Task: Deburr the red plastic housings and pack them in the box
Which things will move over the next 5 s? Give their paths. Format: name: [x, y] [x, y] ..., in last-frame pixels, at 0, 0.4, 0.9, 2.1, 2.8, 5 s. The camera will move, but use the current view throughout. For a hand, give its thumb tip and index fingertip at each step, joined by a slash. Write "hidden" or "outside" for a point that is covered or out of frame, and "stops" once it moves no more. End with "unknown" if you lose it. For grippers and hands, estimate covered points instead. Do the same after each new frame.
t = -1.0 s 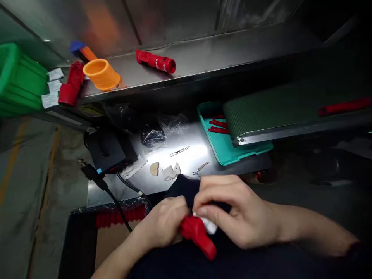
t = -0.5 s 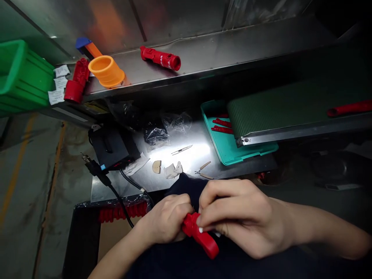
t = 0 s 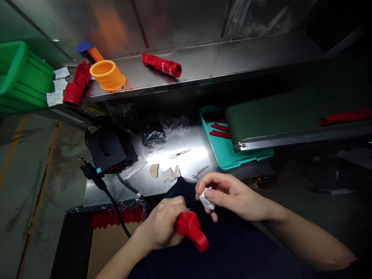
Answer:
red plastic housing: [191, 229] [191, 224] [194, 227] [202, 251] [203, 246] hidden
small white wiping pad: [207, 199] [211, 200] [201, 216] [214, 214] [218, 218] hidden
left hand: [187, 219]/[189, 221] [190, 221]/[190, 217] [189, 221]/[190, 220] [186, 224]/[190, 236] [187, 219]/[191, 230] unknown
right hand: [204, 193]/[200, 195] [210, 206]/[203, 201] [205, 219]/[193, 217] [199, 221]/[200, 227] [208, 231]/[206, 235] [179, 153]/[181, 149]

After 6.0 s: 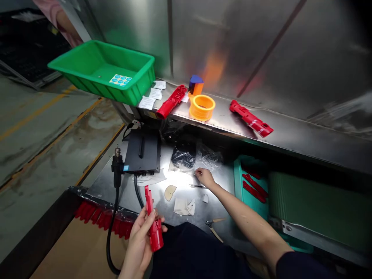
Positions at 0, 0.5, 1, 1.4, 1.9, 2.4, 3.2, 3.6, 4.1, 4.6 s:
red plastic housing: [153, 219] [137, 208] [138, 206] [137, 208] [141, 211] [148, 210] [210, 221] [228, 229] [227, 233] [230, 235]
small black plastic insert: hidden hidden hidden [178, 172] [177, 180] [175, 179] [225, 220] [257, 235] [239, 263] [233, 263]
left hand: [158, 212]/[154, 202] [142, 201]/[141, 194] [141, 199]/[141, 194] [141, 201]/[141, 196] [146, 204]/[146, 199] [154, 201]/[151, 195] [227, 220]/[213, 208] [242, 227]/[230, 213] [226, 223]/[228, 210] [232, 226]/[233, 212]
right hand: [192, 174]/[193, 172] [182, 170]/[183, 164] [175, 171]/[177, 167] [176, 172]/[178, 171] [177, 177]/[177, 178] [176, 176]/[175, 179] [229, 228]/[223, 219] [254, 242]/[252, 236] [248, 270]/[235, 263] [247, 266]/[229, 254]

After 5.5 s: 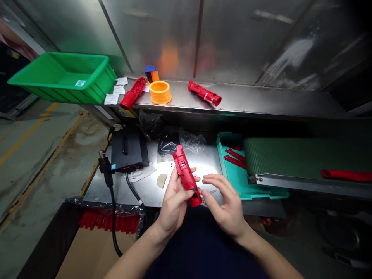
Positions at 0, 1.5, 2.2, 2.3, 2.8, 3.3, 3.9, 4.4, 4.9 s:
red plastic housing: [187, 177] [183, 182] [188, 183] [187, 183] [183, 181] [178, 180] [161, 174] [149, 184] [153, 190]
small cutting pliers: hidden [203, 199] [214, 210] [213, 210] [206, 211] [199, 211] [196, 194] [200, 197] [198, 192]
left hand: [194, 189]/[187, 165] [204, 208]/[186, 173] [211, 209]/[190, 172] [210, 208]/[189, 172] [201, 206]/[184, 169] [191, 203]/[181, 169] [182, 194]/[167, 170] [163, 187]/[158, 171] [151, 179]/[162, 168]
right hand: [205, 190]/[203, 183] [216, 204]/[202, 194] [221, 204]/[213, 199] [220, 204]/[212, 199] [211, 201]/[206, 196] [204, 197]/[198, 194] [206, 192]/[202, 189] [197, 186]/[197, 179] [188, 171]/[189, 168]

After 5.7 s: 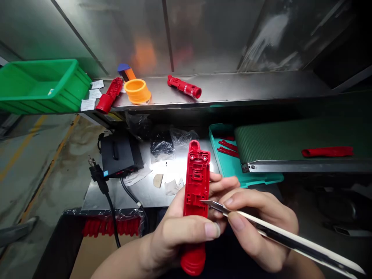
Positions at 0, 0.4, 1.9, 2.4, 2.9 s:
red plastic housing: [196, 205] [195, 214] [196, 215] [196, 216] [193, 217]
slim deburring knife: [279, 235] [276, 242] hidden hidden [279, 253]
left hand: [217, 236]/[220, 179] [218, 255]/[219, 188] [223, 262]/[222, 190] [220, 257]/[222, 189] [218, 259]/[222, 192]
right hand: [228, 218]/[224, 208] [233, 226]/[218, 220] unknown

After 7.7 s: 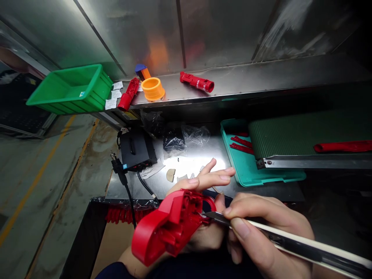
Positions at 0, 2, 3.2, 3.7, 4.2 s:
red plastic housing: [173, 223] [251, 225] [245, 227] [244, 222] [247, 216]
slim deburring knife: [282, 240] [214, 164] stops
red-handled screwdriver: hidden hidden [307, 250] [306, 234] [305, 222]
left hand: [217, 194]/[220, 183] [263, 221]/[252, 213] [245, 235]/[244, 221] [243, 232]/[243, 217] [256, 213]/[245, 206]

